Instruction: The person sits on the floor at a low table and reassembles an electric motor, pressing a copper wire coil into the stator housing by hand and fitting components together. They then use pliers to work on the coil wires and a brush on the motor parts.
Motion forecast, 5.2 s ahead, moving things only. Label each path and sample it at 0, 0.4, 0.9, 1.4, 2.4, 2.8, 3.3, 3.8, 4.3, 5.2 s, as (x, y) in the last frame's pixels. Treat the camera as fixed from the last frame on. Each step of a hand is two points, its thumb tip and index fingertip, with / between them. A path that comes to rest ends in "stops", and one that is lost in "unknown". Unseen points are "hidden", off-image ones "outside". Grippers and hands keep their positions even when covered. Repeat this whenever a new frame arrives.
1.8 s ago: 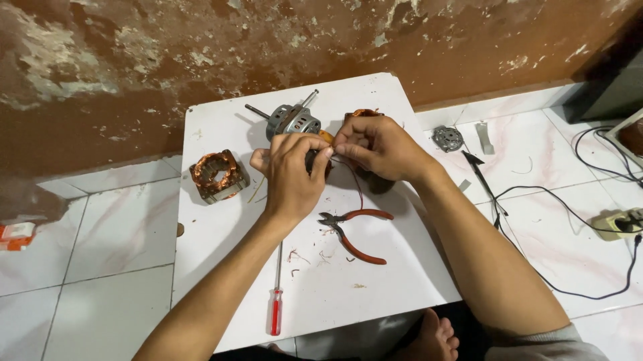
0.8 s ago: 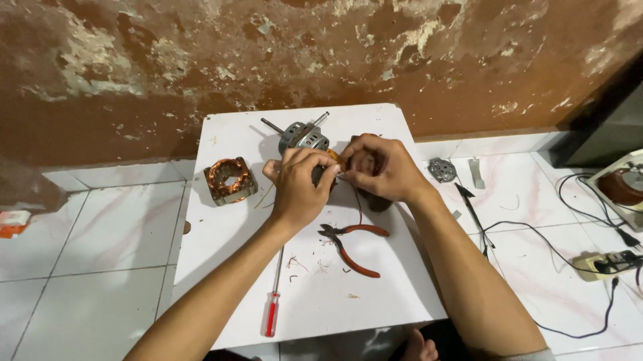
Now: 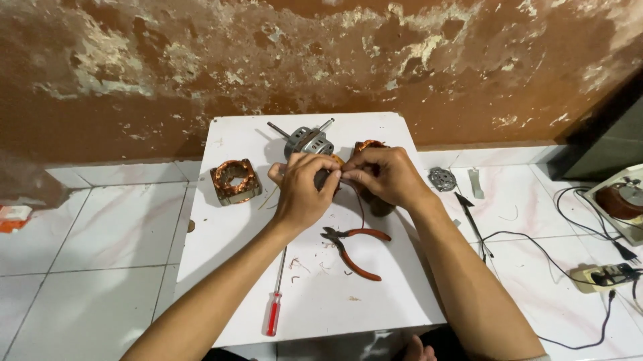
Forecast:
left hand: (340, 170)/(339, 170) (340, 171)/(340, 172) (338, 169)/(341, 172) (339, 171)/(341, 169) (340, 173)/(338, 173) (338, 173)/(338, 174) (340, 172)/(339, 174) (339, 174)/(338, 174) (341, 175)/(338, 175) (346, 194)/(338, 156)
right hand: (347, 178)/(347, 171) (345, 174)/(346, 175) (347, 172)/(347, 178) (345, 168)/(347, 179) (346, 161)/(351, 180) (353, 166)/(355, 173) (348, 172)/(349, 175) (348, 180)/(345, 168) (349, 179)/(347, 172) (346, 187)/(344, 176)

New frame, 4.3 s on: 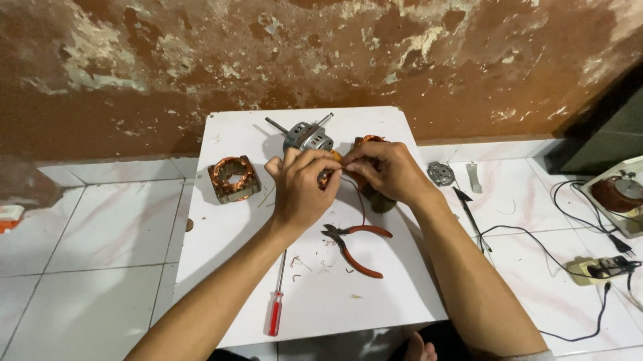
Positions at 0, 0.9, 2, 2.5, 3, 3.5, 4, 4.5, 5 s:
copper-wound stator with red lead wire: (325, 173) (324, 180) (318, 176) (314, 177) (312, 183) (319, 191) stops
left hand: (341, 168)/(338, 167) (346, 187)/(338, 148) (331, 186)/(336, 157) (329, 184)/(330, 159) (326, 191)/(329, 166) (310, 175)/(326, 168) (315, 177)/(328, 169) (324, 185)/(334, 182) (329, 183)/(332, 184)
right hand: (349, 171)/(347, 165) (346, 179)/(344, 169) (344, 181)/(345, 175) (346, 174)/(348, 173) (374, 137)/(373, 149) (371, 141)/(369, 151) (369, 140)/(371, 157) stops

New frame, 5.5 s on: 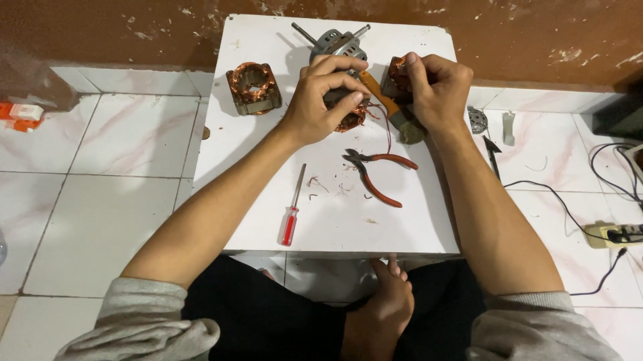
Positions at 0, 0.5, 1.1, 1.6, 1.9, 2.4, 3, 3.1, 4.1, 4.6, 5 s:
left hand: (360, 98)/(367, 101) (361, 98)/(363, 96) (366, 97)/(364, 100) (425, 129)/(380, 137) (547, 358)/outside (453, 308)/(460, 299) (499, 190)/(473, 204) (430, 140)/(403, 136) (354, 119)/(335, 82) (347, 118)/(340, 81) (348, 117)/(344, 80)
right hand: (410, 56)/(407, 79) (411, 56)/(407, 75) (409, 54)/(406, 72) (410, 61)/(402, 74) (406, 68)/(399, 84) (401, 67)/(402, 76) (406, 55)/(400, 75) (407, 61)/(406, 76) (370, 81)/(366, 78) (365, 77)/(362, 75) (363, 73)/(360, 73)

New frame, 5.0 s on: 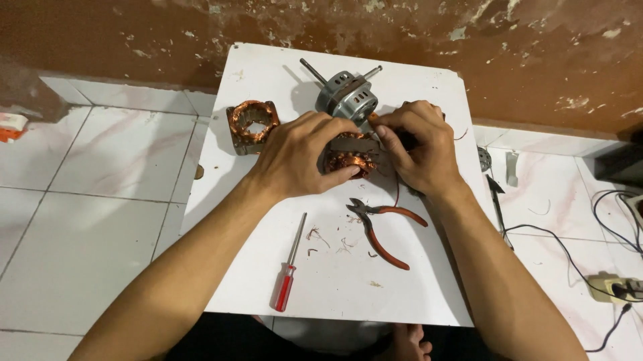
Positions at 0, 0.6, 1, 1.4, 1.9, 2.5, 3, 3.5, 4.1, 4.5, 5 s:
left hand: (356, 167)/(354, 128) (357, 168)/(346, 125) (355, 166)/(351, 126) (356, 168)/(357, 124) (355, 169)/(352, 128) (357, 167)/(353, 129) (355, 167)/(352, 130) (355, 166)/(354, 123) (353, 164)/(356, 130) (351, 166)/(360, 134) (348, 145)/(356, 123)
right hand: (376, 124)/(373, 123) (378, 124)/(375, 122) (379, 122)/(375, 121) (382, 120)/(377, 120) (381, 127)/(371, 124) (380, 130)/(371, 124) (381, 131)/(372, 125) (381, 132)/(372, 126) (378, 137)/(370, 129) (378, 139)/(372, 134) (371, 144)/(380, 148)

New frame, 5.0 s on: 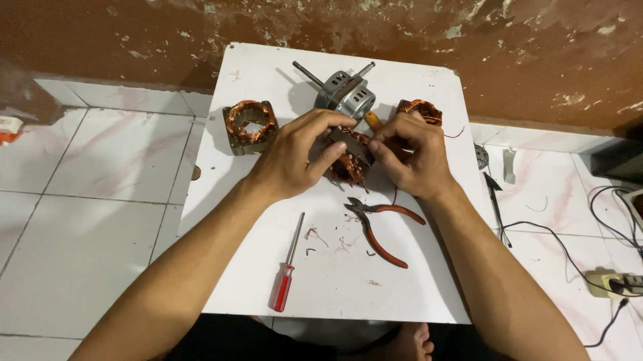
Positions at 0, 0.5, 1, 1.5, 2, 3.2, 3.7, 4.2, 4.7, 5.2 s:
left hand: (343, 145)/(351, 123) (330, 134)/(349, 128) (355, 211)/(363, 130) (356, 187)/(356, 124) (361, 187)/(364, 134) (358, 184)/(360, 160) (355, 182)/(362, 160) (360, 179)/(358, 160) (360, 178)/(360, 162) (362, 178)/(364, 158)
right hand: (366, 143)/(375, 147) (372, 147)/(382, 165) (371, 156)/(383, 163) (366, 163)/(378, 165) (367, 165)/(378, 164) (373, 158)/(374, 156) (365, 160)/(366, 158) (368, 162)/(374, 160) stops

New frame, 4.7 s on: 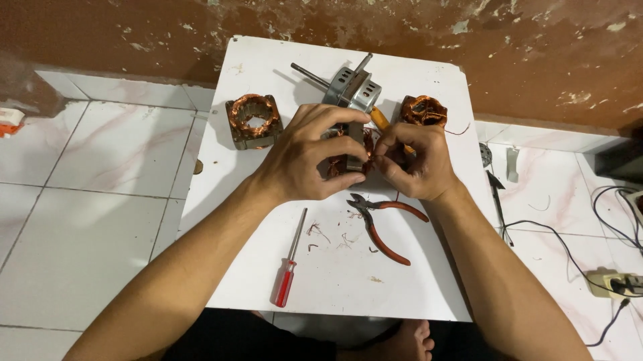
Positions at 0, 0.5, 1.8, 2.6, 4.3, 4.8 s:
left hand: (364, 175)/(364, 158) (366, 175)/(368, 155) (362, 172)/(369, 150) (364, 175)/(370, 154) (415, 306)/(423, 324) unknown
right hand: (374, 157)/(379, 157) (370, 160)/(380, 161) (366, 160)/(375, 160) (374, 161)/(377, 159) (416, 140)/(410, 148) (403, 140)/(400, 149)

